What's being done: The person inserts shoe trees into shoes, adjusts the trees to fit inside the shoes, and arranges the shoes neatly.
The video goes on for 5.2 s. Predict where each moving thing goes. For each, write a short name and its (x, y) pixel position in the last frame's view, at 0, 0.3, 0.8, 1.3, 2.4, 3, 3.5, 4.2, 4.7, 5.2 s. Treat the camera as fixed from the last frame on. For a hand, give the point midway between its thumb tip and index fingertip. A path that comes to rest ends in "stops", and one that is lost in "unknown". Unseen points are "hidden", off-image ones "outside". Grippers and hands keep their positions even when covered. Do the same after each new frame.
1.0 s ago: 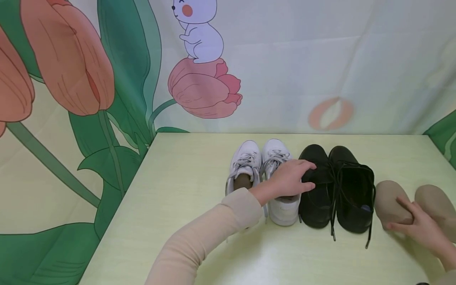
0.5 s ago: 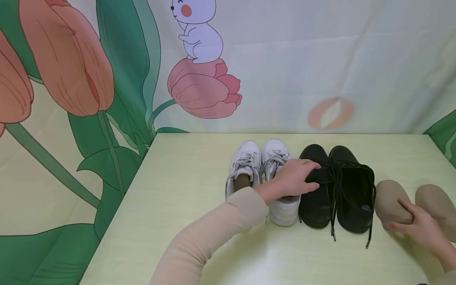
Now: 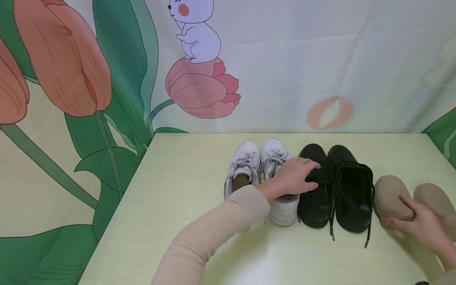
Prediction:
beige foam shoe tree: (393, 200) (395, 197) (396, 194) (396, 192) (395, 190) hidden hidden (395, 189) (395, 188) (394, 184)
left hand: (303, 172) (305, 172) (305, 175) (304, 176) (305, 179) (304, 173) (304, 171) (302, 167) (303, 165) (305, 162)

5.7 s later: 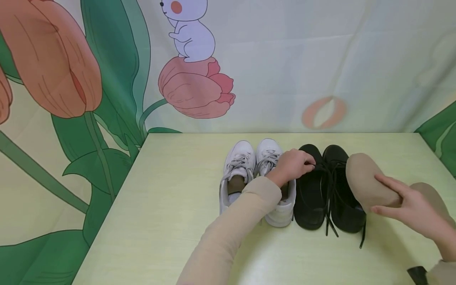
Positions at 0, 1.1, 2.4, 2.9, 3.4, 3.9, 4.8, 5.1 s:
beige foam shoe tree: (370, 183) (341, 196) (329, 199) (328, 199) (323, 197) (324, 196) (320, 193) (320, 191)
right hand: (352, 182) (327, 194) (316, 196) (313, 195) (310, 193) (310, 191) (307, 186) (305, 184)

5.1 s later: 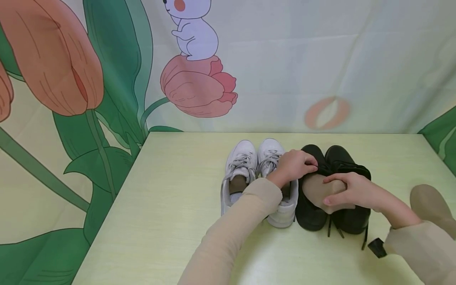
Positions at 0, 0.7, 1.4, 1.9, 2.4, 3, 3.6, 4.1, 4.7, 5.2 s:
beige foam shoe tree: (322, 192) (316, 190) (318, 191) (317, 191) (317, 191) (316, 188) stops
right hand: (307, 185) (300, 183) (305, 180) (305, 180) (305, 180) (304, 177) stops

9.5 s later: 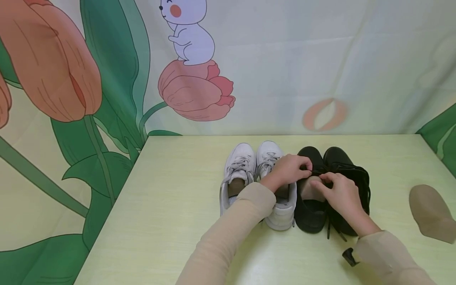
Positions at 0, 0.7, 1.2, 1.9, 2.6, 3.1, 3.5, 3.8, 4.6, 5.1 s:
right hand: (301, 176) (300, 178) (300, 179) (300, 179) (303, 177) (302, 178) (303, 178) (308, 178) (326, 176) (335, 177)

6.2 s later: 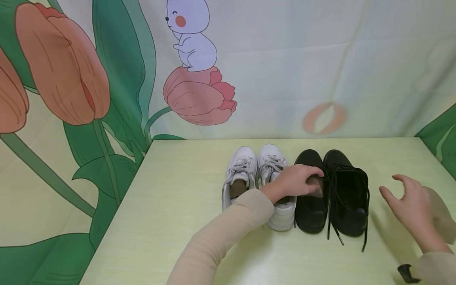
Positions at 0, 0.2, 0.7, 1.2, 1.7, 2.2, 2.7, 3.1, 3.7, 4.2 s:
beige foam shoe tree: (440, 213) (440, 213) (440, 213) (440, 213) (440, 213) (440, 213) (429, 210) stops
left hand: (304, 176) (306, 177) (305, 178) (305, 178) (305, 179) (305, 179) (305, 178) (305, 178) (306, 179) (313, 181)
right hand: (366, 176) (372, 178) (383, 181) (391, 184) (399, 190) (399, 192) (395, 199) (396, 201) stops

